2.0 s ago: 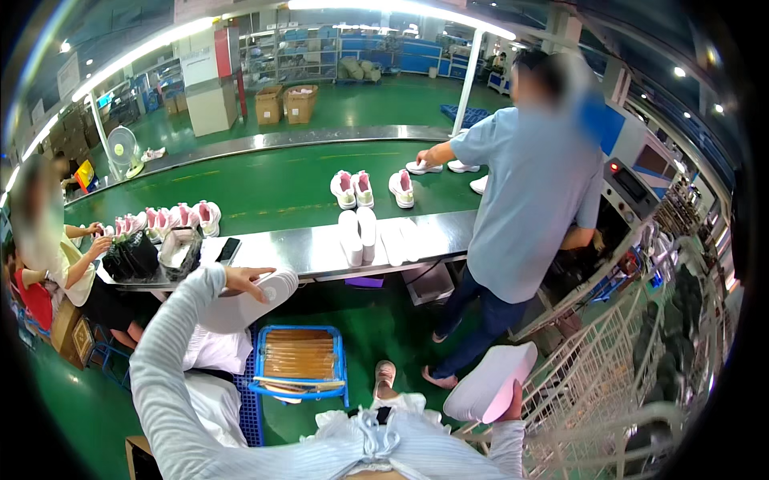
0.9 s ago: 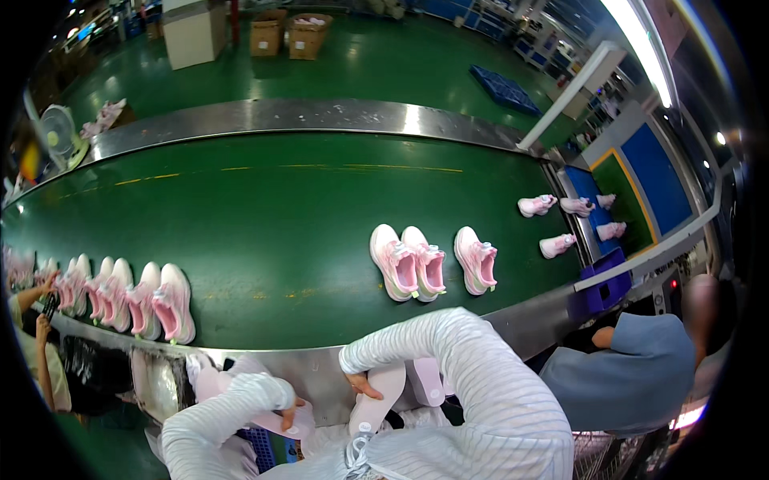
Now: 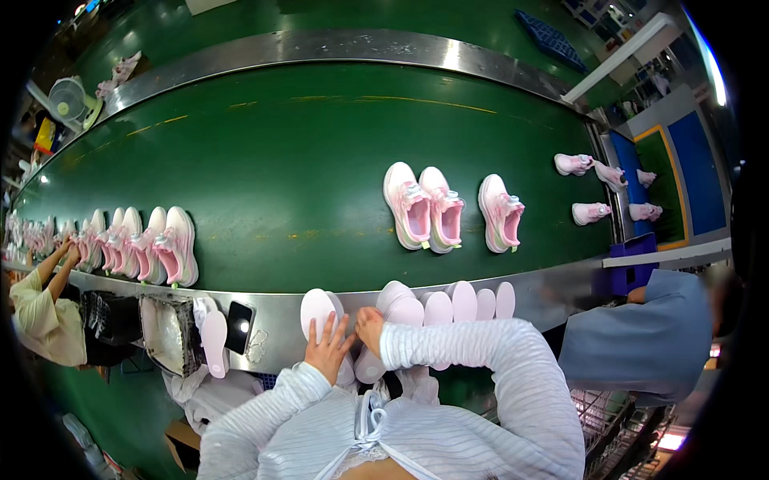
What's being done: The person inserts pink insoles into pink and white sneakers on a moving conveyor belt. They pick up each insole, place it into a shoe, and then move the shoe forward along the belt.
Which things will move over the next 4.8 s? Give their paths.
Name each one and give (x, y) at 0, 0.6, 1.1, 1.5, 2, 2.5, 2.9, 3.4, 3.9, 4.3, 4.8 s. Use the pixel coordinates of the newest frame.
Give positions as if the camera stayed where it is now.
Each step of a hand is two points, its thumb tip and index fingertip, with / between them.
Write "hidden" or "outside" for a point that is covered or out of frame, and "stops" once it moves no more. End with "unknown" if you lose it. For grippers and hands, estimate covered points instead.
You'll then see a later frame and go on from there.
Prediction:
stack of pink insoles: (322, 324) (338, 333) (390, 336) (410, 336) (425, 323) (433, 316) (437, 306) stops
stack of pink insoles: (396, 312) (400, 334) (433, 327) (477, 326) (477, 326) (477, 326) (477, 326) (477, 326) (477, 326) (477, 326) (490, 336)
pink insole: (485, 305) (485, 305) (485, 305) (485, 305) (534, 343) (442, 309) stops
pink insole: (505, 301) (505, 301) (505, 301) (505, 301) (505, 301) (505, 301) (532, 312) (539, 316) (495, 334) stops
left hand: (341, 355)/(351, 332) (337, 328)/(331, 314) (386, 331)/(383, 318) (402, 328)/(403, 320) (388, 320)/(384, 299) (410, 284)/(416, 263) (438, 265)/(444, 255) (472, 238)/(474, 241) (472, 252)/(476, 263) (481, 262)/(482, 273) (483, 265)/(485, 276)
right hand: (372, 335)/(368, 324) (404, 339)/(413, 325) (429, 323)/(425, 320) (509, 348)/(507, 353) (530, 356)/(539, 352) (452, 348)/(459, 339) (528, 323)/(543, 324) (516, 335)/(529, 329) (487, 355)/(489, 347) (514, 338)/(520, 328) (490, 356)/(490, 336)

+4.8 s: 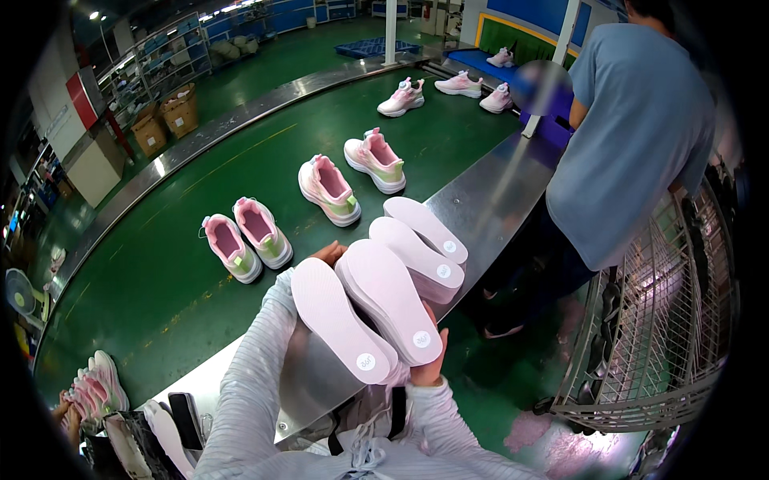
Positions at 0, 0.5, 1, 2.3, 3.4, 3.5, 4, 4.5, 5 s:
stack of pink insoles: (341, 322) (343, 310) (373, 304) (417, 283) stops
stack of pink insoles: (387, 304) (383, 295) (411, 285) (437, 243) stops
pink insole: (340, 319) (340, 310) (372, 302) (359, 267) (243, 265) (242, 264) (249, 274) hidden hidden
pink insole: (393, 300) (384, 293) (411, 282) (438, 243) (438, 243) (438, 243) (438, 243) (438, 243) (434, 224)
pink and white sneaker: (232, 248) (232, 248) (232, 248) (244, 274) (235, 264) (234, 264) (252, 275) (251, 277) (246, 279)
left hand: (336, 240)/(360, 251) (320, 317)/(319, 302) (347, 316)/(344, 297) (264, 282)/(240, 264) (231, 268)/(234, 258) (230, 265)/(234, 254) (231, 269)/(225, 262) (259, 281)/(254, 278) (257, 301)/(255, 300)
right hand: (435, 330)/(420, 308) (405, 292)/(387, 277) (434, 278)/(421, 263) (379, 295)/(379, 264) (235, 272)/(239, 262) (241, 266)/(246, 252) (259, 247)/(263, 236) (355, 270)/(357, 244) (440, 258)/(452, 218)

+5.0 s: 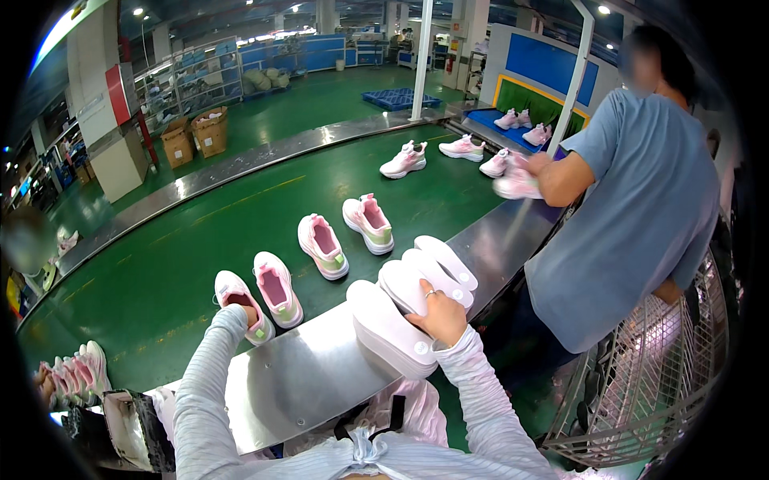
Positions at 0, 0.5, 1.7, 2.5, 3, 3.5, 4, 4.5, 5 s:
pink insole: (408, 286) (429, 277) (284, 279) (277, 282) hidden hidden hidden hidden hidden
pink and white sneaker: (244, 307) (244, 309) (227, 304) (227, 304) (227, 304) (227, 304) (227, 304) (227, 304) (221, 308)
pink and white sneaker: (278, 288) (278, 288) (278, 288) (272, 277) (273, 276) (277, 295) (273, 298) (269, 300) (259, 297)
left hand: (251, 327)/(249, 326) (218, 290)/(227, 291) (181, 334)/(183, 340) (271, 279)/(259, 264) (269, 284)/(257, 269) (273, 300)/(270, 298) (268, 320)/(272, 319) (253, 294)/(252, 288) (233, 289)/(236, 289)
right hand: (410, 316)/(427, 282) (428, 300)/(445, 267) (285, 290)/(294, 284) (268, 286)/(271, 286) (282, 305)/(282, 302) (339, 379)/(334, 375) (335, 376)/(331, 372) (431, 299)/(436, 279) (432, 316)/(434, 281)

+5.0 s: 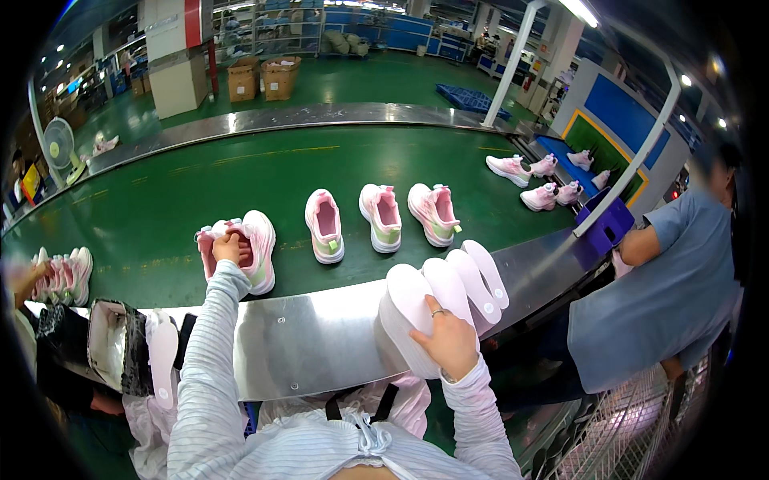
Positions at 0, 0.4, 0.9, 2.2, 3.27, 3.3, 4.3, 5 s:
pink insole: (415, 305) (356, 233) (329, 220) hidden hidden hidden hidden hidden
pink insole: hidden hidden hidden hidden hidden hidden (492, 282) (386, 241)
pink and white sneaker: (323, 224) (323, 224) (323, 224) (336, 228) (327, 246) (328, 247) (339, 230) (339, 230)
pink and white sneaker: (381, 217) (381, 217) (381, 217) (381, 217) (381, 217) (381, 217) (378, 235) (379, 240)
left hand: (237, 234)/(241, 235) (119, 318)/(119, 327) (235, 253)/(230, 237) (321, 228)/(329, 226) (326, 262)/(328, 260) (325, 264)/(327, 263) (386, 257)/(378, 254) (372, 217)/(368, 220)
right hand: (415, 333)/(431, 298) (371, 250)/(375, 248) (328, 235)/(332, 236) (320, 242)/(323, 239) (386, 353)/(379, 347) (398, 353)/(391, 346) (496, 296)/(509, 269) (382, 241)/(390, 241)

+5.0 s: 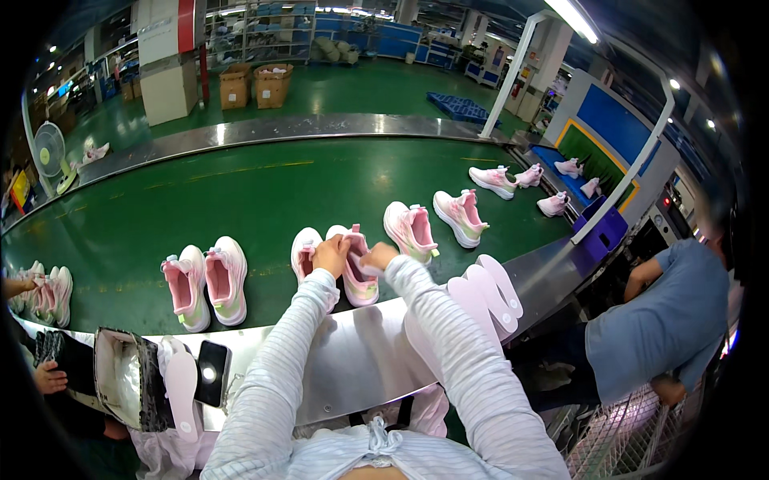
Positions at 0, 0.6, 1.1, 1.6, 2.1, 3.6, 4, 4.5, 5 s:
pink insole: hidden hidden hidden hidden hidden (465, 309) (452, 275) (383, 254) hidden
pink and white sneaker: (353, 264) (348, 245) (348, 245) (348, 263) (335, 266) (345, 257) stops
pink and white sneaker: (411, 232) (411, 232) (411, 232) (411, 232) (411, 232) (389, 254) (387, 256) (379, 257) (366, 245)
left hand: (347, 239)/(344, 241) (348, 247)/(345, 249) (346, 248)/(341, 248) (347, 270)/(344, 266) (320, 274)/(315, 270) (401, 286)/(387, 276) (384, 241)/(371, 234) (376, 237)/(364, 243) (370, 239)/(360, 247)
right hand: (359, 264)/(367, 263) (332, 259)/(341, 250) (336, 258)/(340, 256) (380, 378)/(377, 371) (379, 378)/(376, 373) (467, 342)/(476, 307) (471, 310)/(472, 298) (388, 262)/(389, 261) (365, 253)/(365, 242)

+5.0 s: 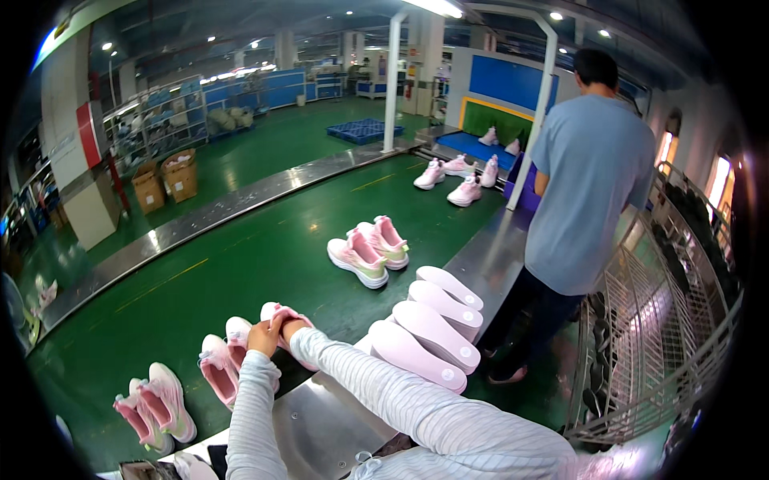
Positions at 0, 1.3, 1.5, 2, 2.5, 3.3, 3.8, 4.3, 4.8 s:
pink insole: hidden hidden hidden (428, 309) (428, 309) (442, 307) (436, 281) (337, 308) hidden
pink and white sneaker: (284, 322) (283, 342) (281, 342) (286, 334) (284, 339) (280, 330) stops
pink and white sneaker: (357, 260) (344, 270) (323, 314) (318, 317) (318, 317) (318, 317) (318, 317) (325, 321) (308, 305)
left hand: (279, 317)/(277, 327) (292, 355)/(284, 351) (291, 359)/(283, 355) (263, 347)/(267, 327) (266, 321)/(269, 319) (159, 454)/(159, 456) (193, 414)/(181, 405) (304, 301)/(301, 305) (306, 303)/(302, 311)
right hand: (293, 326)/(289, 315) (344, 282)/(348, 282) (342, 325)/(340, 319) (431, 333)/(424, 314) (432, 329)/(427, 311) (456, 332)/(457, 300) (450, 304)/(450, 284) (339, 314)/(335, 317) (305, 317)/(309, 315)

